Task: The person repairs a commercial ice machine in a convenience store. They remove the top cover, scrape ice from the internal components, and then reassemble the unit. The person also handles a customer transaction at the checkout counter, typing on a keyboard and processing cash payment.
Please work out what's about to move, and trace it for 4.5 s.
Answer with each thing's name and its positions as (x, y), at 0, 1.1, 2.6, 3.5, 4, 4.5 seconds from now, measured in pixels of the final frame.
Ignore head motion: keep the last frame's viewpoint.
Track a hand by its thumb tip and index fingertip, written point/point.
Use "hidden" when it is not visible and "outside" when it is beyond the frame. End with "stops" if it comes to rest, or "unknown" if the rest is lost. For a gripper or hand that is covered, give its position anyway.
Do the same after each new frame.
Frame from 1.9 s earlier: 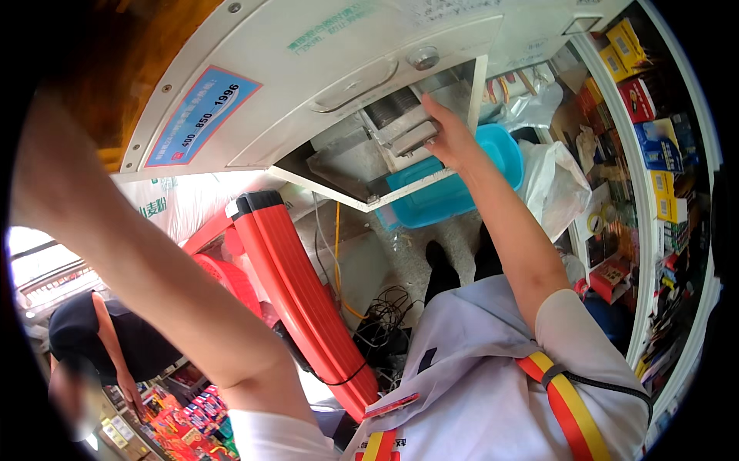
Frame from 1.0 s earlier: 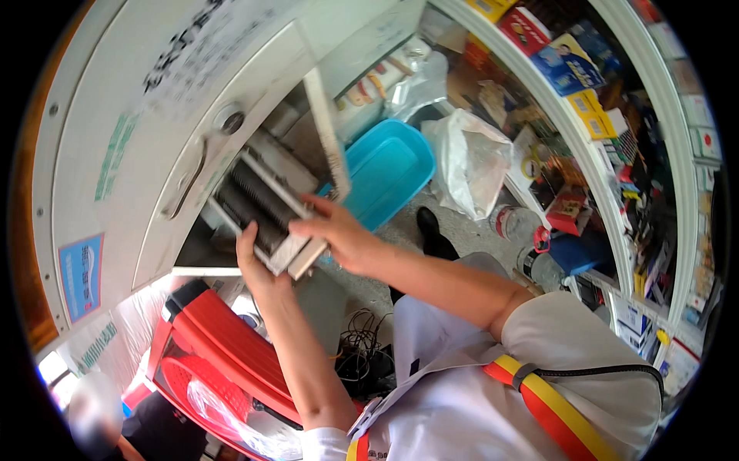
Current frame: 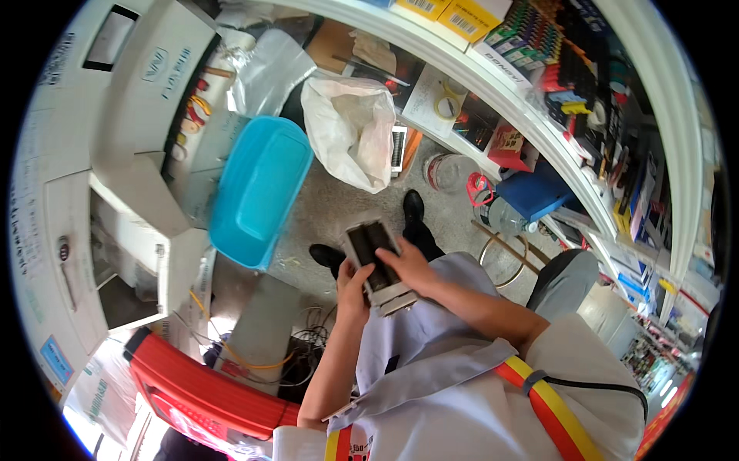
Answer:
metal cutter module with fine dark rollers: (379, 265) (423, 184) (394, 150) (388, 161) stops
metal cutter module with wide-grooved rollers: (397, 150) (391, 143) (354, 185) (226, 332) (133, 323) (118, 263)
left hand: (370, 264)/(363, 253) (402, 159)/(384, 143) (341, 200)/(348, 184) (245, 351)/(222, 311) (137, 319)/(143, 303) (111, 289)/(121, 263)
right hand: (379, 250)/(384, 242) (437, 191)/(424, 190) (401, 156)/(411, 146) (277, 330)/(266, 289) (157, 321)/(164, 296) (146, 302)/(137, 257)

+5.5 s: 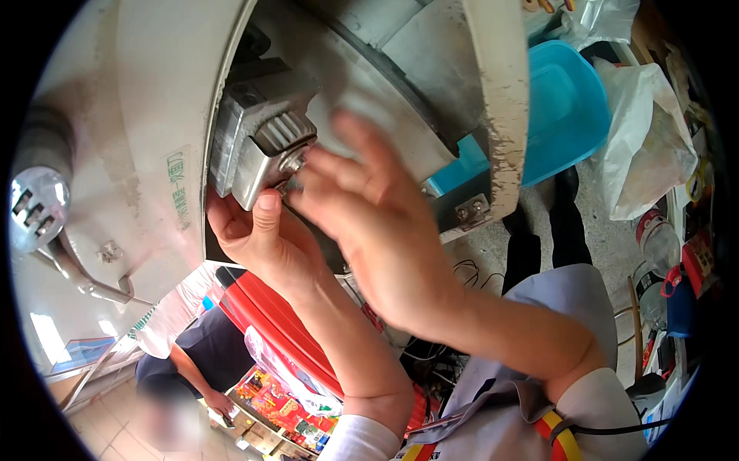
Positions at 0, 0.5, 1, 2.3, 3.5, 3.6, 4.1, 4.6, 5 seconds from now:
metal cutter module with wide-grooved rollers: (259, 136) (220, 103) hidden hidden hidden hidden hidden hidden hidden
left hand: (269, 188)/(217, 156) (198, 125)/(191, 104) (226, 129)/(218, 112) (278, 100)/(267, 91) (248, 127)/(237, 116) (237, 122)/(227, 109) (202, 136)/(193, 116) (191, 164)/(186, 138) (182, 158)/(188, 134)
right hand: (299, 192)/(327, 110) (229, 128)/(210, 99) (620, 249)/(588, 163) unknown

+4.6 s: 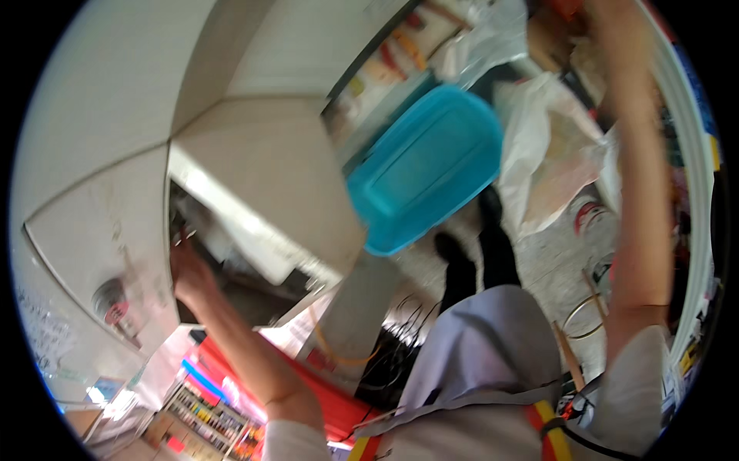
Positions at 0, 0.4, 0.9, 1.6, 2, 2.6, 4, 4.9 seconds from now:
wooden stick: (448, 15) (450, 7) (532, 134) (240, 314) (209, 333) (200, 329) (153, 343) (146, 349)
left hand: (157, 254)/(150, 233) (151, 252)/(152, 234) (159, 239)/(148, 222) (170, 213)/(162, 201) (188, 208)/(187, 193) (188, 219)/(195, 203) (244, 271)/(265, 278) (253, 257)/(269, 264)
right hand: (549, 7)/outside (467, 18)/(466, 7) (558, 194)/(559, 181) (321, 326)/(310, 298) (300, 324)/(284, 296) (299, 305)/(291, 270) (265, 298)/(255, 272) (263, 293)/(257, 269)

